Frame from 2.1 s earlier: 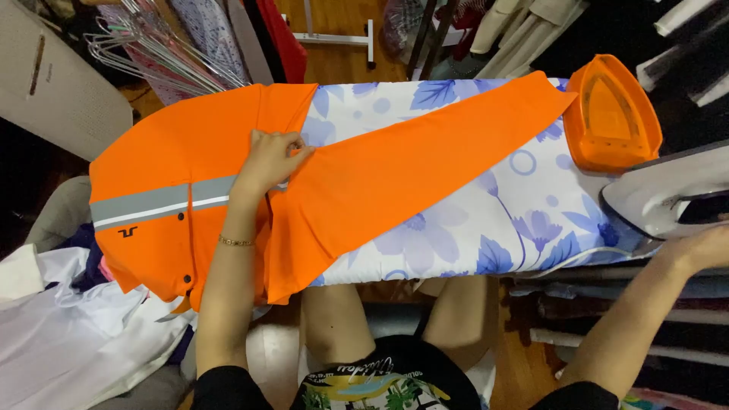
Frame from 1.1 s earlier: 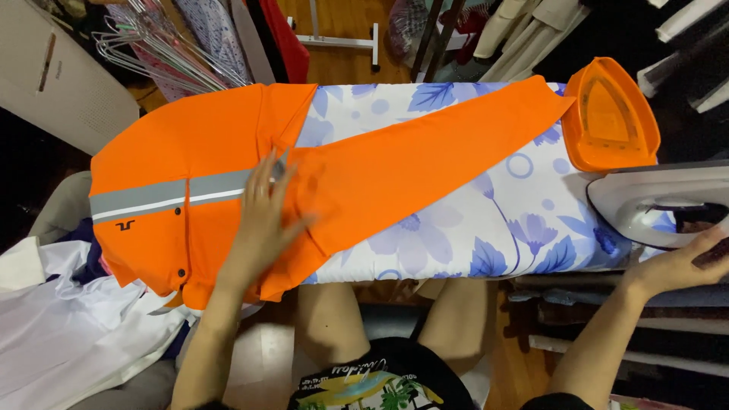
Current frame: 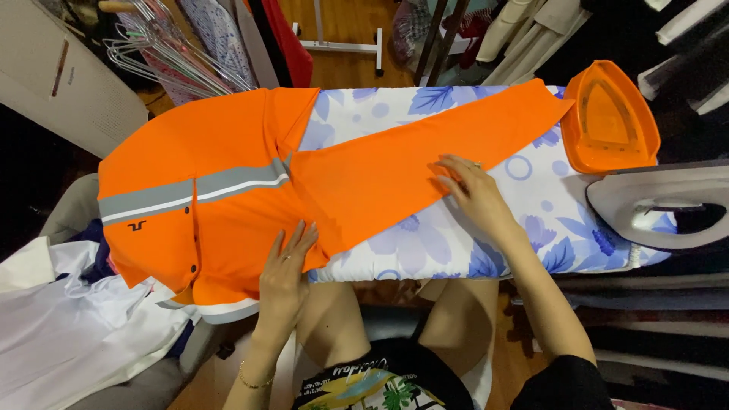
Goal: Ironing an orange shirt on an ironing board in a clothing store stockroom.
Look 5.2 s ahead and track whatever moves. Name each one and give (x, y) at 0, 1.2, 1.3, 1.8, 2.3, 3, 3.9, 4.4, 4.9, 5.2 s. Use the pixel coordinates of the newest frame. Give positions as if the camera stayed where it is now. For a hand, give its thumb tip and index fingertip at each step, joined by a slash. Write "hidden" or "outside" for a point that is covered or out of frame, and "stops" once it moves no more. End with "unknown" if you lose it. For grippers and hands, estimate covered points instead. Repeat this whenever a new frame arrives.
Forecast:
orange long-sleeved shirt with gray stripe: (245, 191) (289, 190) (290, 191) (344, 191) (417, 186) (424, 182) (447, 184) (439, 192) (441, 185) (430, 186)
left hand: (299, 254)/(315, 231) (307, 296)/(341, 268) (284, 291)/(325, 264) (367, 281)/(396, 255) (425, 300)/(459, 272) (237, 262)/(225, 260) (271, 228)/(257, 234) (259, 270)/(254, 258) (227, 303)/(215, 283) (109, 260)/(116, 258)
right hand: (439, 181)/(435, 166) (363, 134)/(371, 99) (356, 133)/(355, 98) (445, 118)/(428, 102) (513, 99)/(531, 97) (330, 163)/(332, 131) (406, 138)/(409, 112) (390, 145)/(396, 129) (359, 193)/(352, 175) (361, 190)/(343, 176)

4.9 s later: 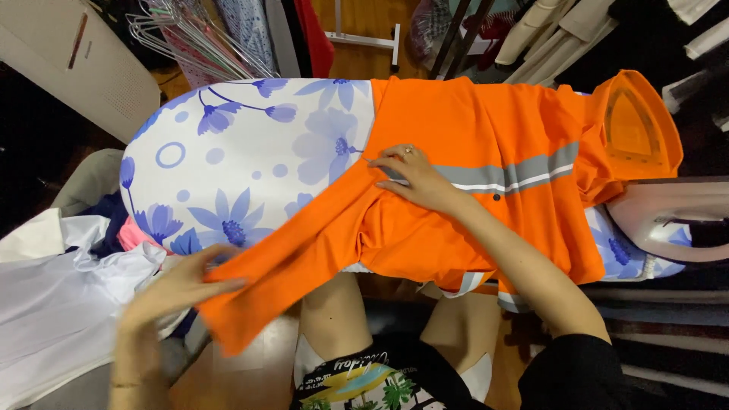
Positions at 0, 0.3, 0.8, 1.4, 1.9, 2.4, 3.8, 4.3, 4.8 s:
orange long-sleeved shirt with gray stripe: (461, 182) (448, 183) (439, 182) (438, 181) (445, 180) (447, 176) (439, 178) (439, 178) (424, 181)
white and purple steam iron: (672, 219) (672, 219) (672, 219) (672, 219) (672, 219) (672, 219) (660, 224) (611, 208) (538, 184)
left hand: (241, 285)/(229, 264) (126, 234)/(132, 233) (127, 166)/(116, 180) (118, 174)/(127, 195) (106, 173)/(91, 180) (108, 157)/(88, 163) (221, 175)/(195, 156) (225, 176)/(197, 158) (226, 180)/(199, 161)
right hand: (378, 185)/(372, 167) (380, 182)/(363, 167) (379, 193)/(360, 180) (380, 253)/(356, 232) (369, 248)/(349, 186) (363, 208)/(359, 144) (709, 255)/(707, 252) unknown

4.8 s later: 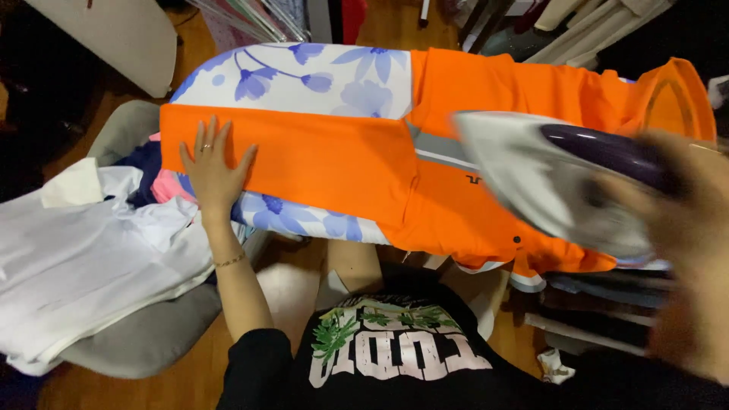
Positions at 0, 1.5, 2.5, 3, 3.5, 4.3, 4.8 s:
orange long-sleeved shirt with gray stripe: (450, 159) (466, 154) stops
white and purple steam iron: (569, 182) (345, 173) (272, 149) (258, 139) (238, 136) (226, 137) (239, 139)
left hand: (257, 145)/(230, 124) (212, 144)/(205, 125) (164, 165)/(154, 153) (120, 133)/(149, 126) (111, 138)/(130, 125) (93, 144)/(90, 142) (98, 148)/(105, 155)
right hand: (557, 171)/(580, 110) (319, 187)/(312, 161) (235, 137)/(237, 114) (219, 134)/(221, 104) (183, 134)/(191, 105) (165, 120)/(178, 97) (188, 125)/(199, 104)

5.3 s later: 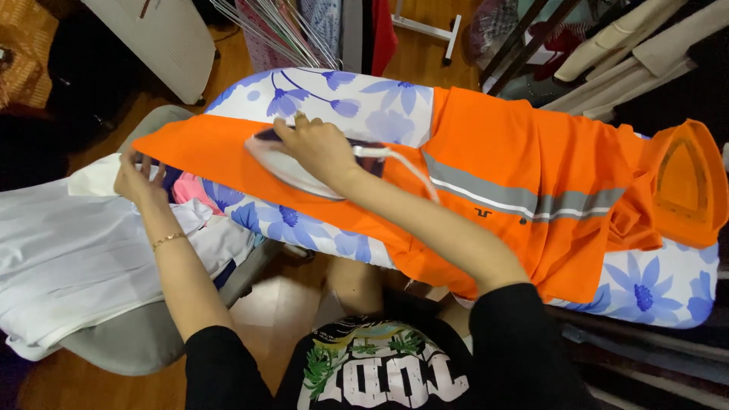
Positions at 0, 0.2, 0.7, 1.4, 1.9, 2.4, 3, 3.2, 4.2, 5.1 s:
white and purple steam iron: (310, 162) (333, 188) (360, 192) (385, 171) (384, 186) (399, 215) (364, 197) (389, 204) (388, 162) (389, 198)
left hand: (133, 149)/(137, 152) (135, 155)/(143, 151) (272, 149)/(265, 127) (274, 151)/(265, 128) (273, 150)/(265, 129) (268, 149)/(259, 127) (256, 150)/(258, 127) stops
right hand: (268, 151)/(290, 129) (299, 183)/(310, 156) (340, 190)/(340, 165) (364, 157)/(371, 133) (362, 178)/(370, 157) (378, 209)/(384, 186) (339, 190)/(341, 164) (367, 196)/(372, 172) (372, 153)/(375, 131) (370, 190)/(375, 167)

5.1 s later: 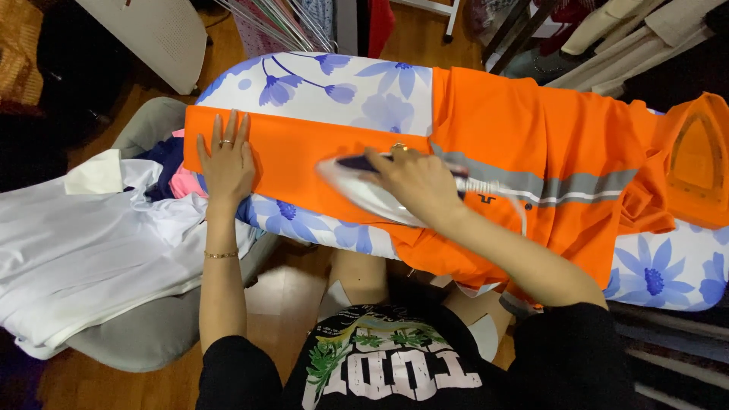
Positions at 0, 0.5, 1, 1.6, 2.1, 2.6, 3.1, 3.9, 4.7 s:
orange long-sleeved shirt with gray stripe: (484, 173) (481, 173) (483, 175) (483, 175) (499, 172) (485, 178) (478, 177) (483, 178) (487, 182)
white and purple steam iron: (387, 187) (385, 206) (374, 201) (351, 172) (398, 169) (714, 205) (728, 284) (726, 276) outside
left hand: (245, 143)/(249, 117) (245, 143)/(248, 116) (243, 144)/(247, 116) (246, 141)/(247, 115) (250, 141)/(249, 116) (256, 140)/(247, 115) (254, 140)/(243, 117) (253, 140)/(243, 116) (365, 162)/(358, 132)
right hand: (367, 179)/(371, 155) (359, 199)/(367, 173) (345, 194)/(350, 168) (318, 158)/(325, 134) (376, 152)/(386, 119) outside outside outside (600, 280)/(610, 268)

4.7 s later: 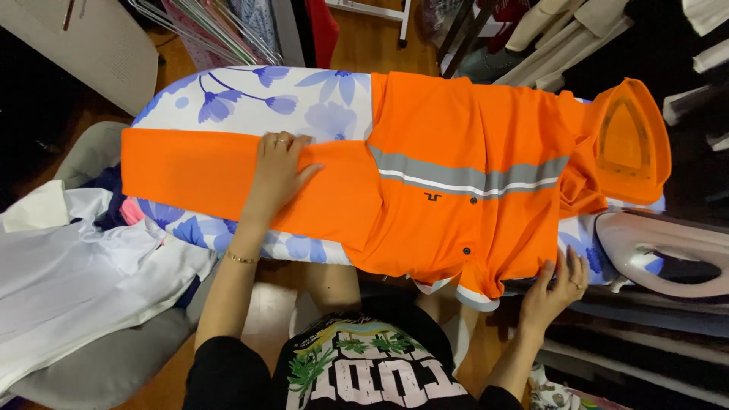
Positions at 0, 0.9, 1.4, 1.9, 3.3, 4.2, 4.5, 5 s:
orange long-sleeved shirt with gray stripe: (439, 177) (372, 172) (360, 183) (358, 184) (358, 180) (382, 180) stops
left hand: (320, 168)/(309, 139) (177, 217)/(182, 224) (167, 220)/(165, 220) (224, 209)/(198, 206) (209, 203)/(204, 213) (229, 282)/(233, 280) (221, 272)/(213, 258) (222, 234)/(215, 217)
right hand: (553, 261)/(562, 248) (501, 254)/(512, 243) (431, 330)/(428, 329) (519, 237)/(519, 236) (473, 252)/(484, 253) (520, 297)/(516, 299) (603, 303)/(597, 311) (692, 300)/(712, 304)

